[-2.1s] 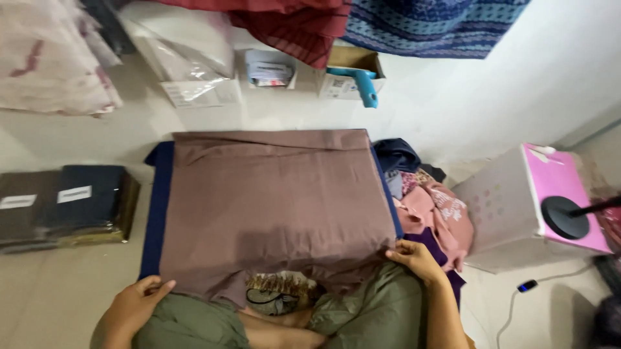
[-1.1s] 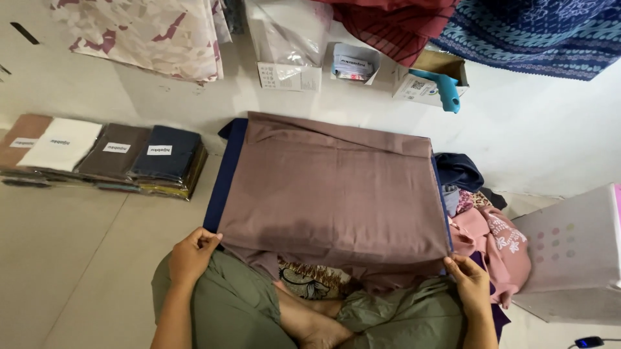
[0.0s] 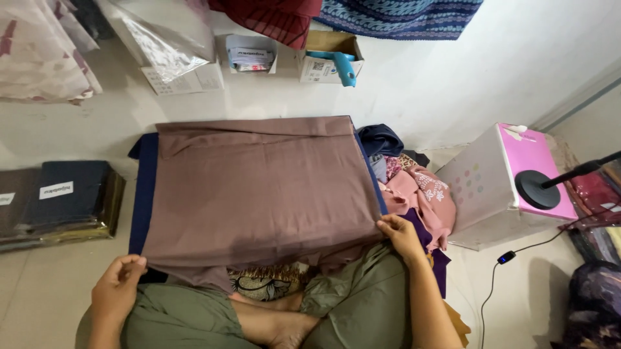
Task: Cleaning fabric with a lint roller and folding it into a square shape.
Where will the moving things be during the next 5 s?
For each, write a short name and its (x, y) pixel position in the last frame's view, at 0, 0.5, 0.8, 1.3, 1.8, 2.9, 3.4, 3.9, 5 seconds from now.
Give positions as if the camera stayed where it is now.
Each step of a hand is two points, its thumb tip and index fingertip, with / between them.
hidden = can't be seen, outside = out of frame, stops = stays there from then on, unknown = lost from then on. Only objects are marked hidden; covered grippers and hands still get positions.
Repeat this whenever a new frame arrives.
mauve-brown fabric: (262, 196) (270, 199) (274, 194) (271, 202) (266, 202) (258, 180) (268, 162) (274, 166) (266, 169)
left hand: (141, 264)/(141, 264) (131, 220)/(129, 222) (112, 165)/(112, 168) (154, 171)/(150, 175) (162, 217)/(153, 220) (125, 203)/(121, 199) (113, 137)/(118, 137) (142, 117)/(131, 119) (168, 220)/(159, 217)
right hand: (380, 225)/(378, 222) (390, 192)/(388, 192) (387, 138)/(390, 138) (363, 156)/(366, 155) (364, 175)/(368, 173) (393, 173)/(391, 171) (407, 131)/(407, 130) (376, 121)/(380, 121) (376, 184)/(377, 188)

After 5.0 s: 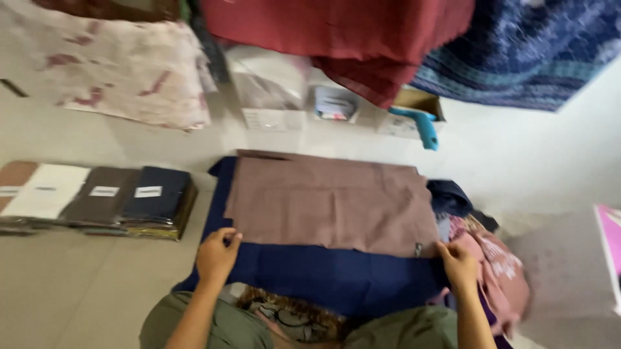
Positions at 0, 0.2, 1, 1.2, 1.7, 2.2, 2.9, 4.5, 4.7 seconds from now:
mauve-brown fabric: (330, 205) (334, 201) (332, 264) (331, 263) (331, 263) (332, 262) (328, 245) (329, 220) (334, 220)
left hand: (238, 236)/(231, 231) (231, 233)/(229, 232) (195, 340)/(191, 335) (203, 314)/(193, 315) (219, 290)/(217, 290) unknown
right hand: (442, 245)/(443, 249) (447, 241)/(446, 246) outside/(509, 344) (462, 336)/(460, 329) (441, 314)/(446, 319) outside (413, 210)/(427, 209) (377, 186)/(377, 184) (339, 199)/(340, 183)

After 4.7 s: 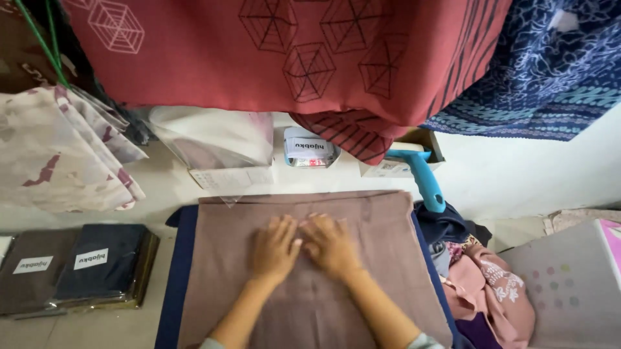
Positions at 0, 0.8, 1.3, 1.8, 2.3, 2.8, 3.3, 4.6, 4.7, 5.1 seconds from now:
mauve-brown fabric: (310, 273) (303, 287) (304, 304) stops
blue-handled lint roller: (420, 172) (420, 172) (398, 160) (277, 321) (195, 233) (296, 313) (262, 246) (367, 340) (362, 300) (343, 224)
left hand: (294, 241)/(298, 221) (221, 300)/(209, 274) (185, 314)/(171, 292) (165, 309)/(171, 305) (186, 307)/(169, 305) (186, 315)/(172, 314) (188, 309)/(156, 295) (252, 294)/(236, 267) stops
right hand: (313, 246)/(312, 227) (404, 276)/(415, 254) (395, 173)/(410, 150) outside/(303, 322) (212, 253)/(208, 234) outside/(314, 320) (273, 276)/(275, 254) outside outside/(375, 313) (349, 253)/(355, 229)

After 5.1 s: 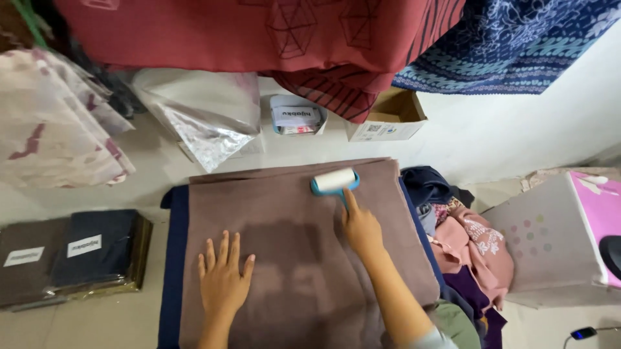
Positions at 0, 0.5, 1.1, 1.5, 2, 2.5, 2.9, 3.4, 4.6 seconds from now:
mauve-brown fabric: (303, 257) (303, 257) (303, 257) (303, 257) (303, 257) (303, 257) (303, 257) (303, 257) (319, 272)
blue-handled lint roller: (337, 185) (397, 261) (385, 217) (413, 245) (386, 180) (235, 287) (403, 263) (428, 152) (419, 125)
left hand: (253, 259)/(234, 236) (253, 260)/(235, 237) (250, 263)/(232, 239) (253, 260)/(234, 238) (240, 260)/(225, 238) (215, 275)/(211, 254) (218, 275)/(211, 253) (211, 281)/(202, 263) (185, 334)/(178, 339)
right hand: (344, 213)/(348, 191) (411, 299)/(411, 271) (396, 251)/(395, 224) (425, 279)/(425, 254) (402, 206)/(400, 185) (273, 290)/(255, 283) (435, 274)/(420, 256) (455, 191)/(449, 162) (433, 291)/(437, 303)

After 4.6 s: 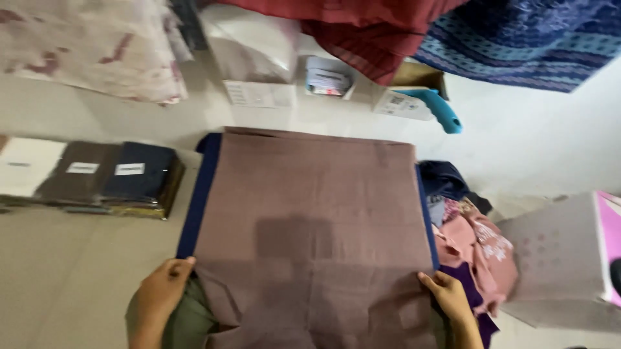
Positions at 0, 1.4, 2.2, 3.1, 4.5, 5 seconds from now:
mauve-brown fabric: (315, 238) (309, 229) (315, 197) (313, 205) (310, 216) (312, 212)
left hand: (188, 263)/(181, 267) (189, 259)/(190, 248) (222, 152)/(222, 137) (209, 246)/(194, 242) (248, 220)/(236, 197) (275, 184)/(273, 165)
right hand: (422, 277)/(424, 288) (444, 305)/(421, 275) (415, 171)/(412, 154) (438, 241)/(448, 221) (358, 214)/(363, 191) (314, 193)/(316, 170)

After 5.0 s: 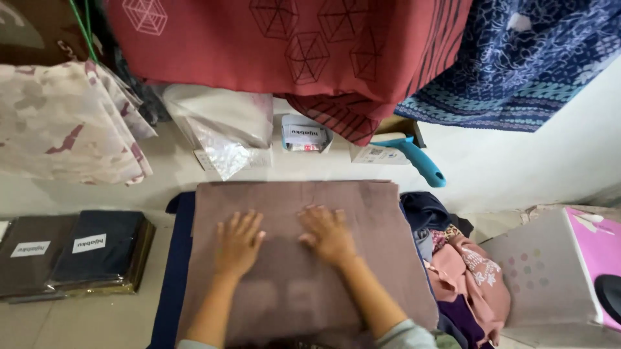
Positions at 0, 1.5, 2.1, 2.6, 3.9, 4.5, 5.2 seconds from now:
blue-handled lint roller: (413, 155) (255, 239) (287, 286) (274, 198) (342, 272) (340, 192) (391, 271)
left hand: (263, 235)/(259, 216) (229, 285)/(214, 263) (228, 285)/(213, 262) (228, 288)/(214, 265) (252, 258)/(237, 236) stops
right hand: (304, 240)/(304, 216) (272, 271)/(268, 246) (309, 326)/(302, 297) (277, 230)/(284, 204) (355, 317)/(355, 289) (343, 222)/(348, 201) (400, 319)/(403, 289)

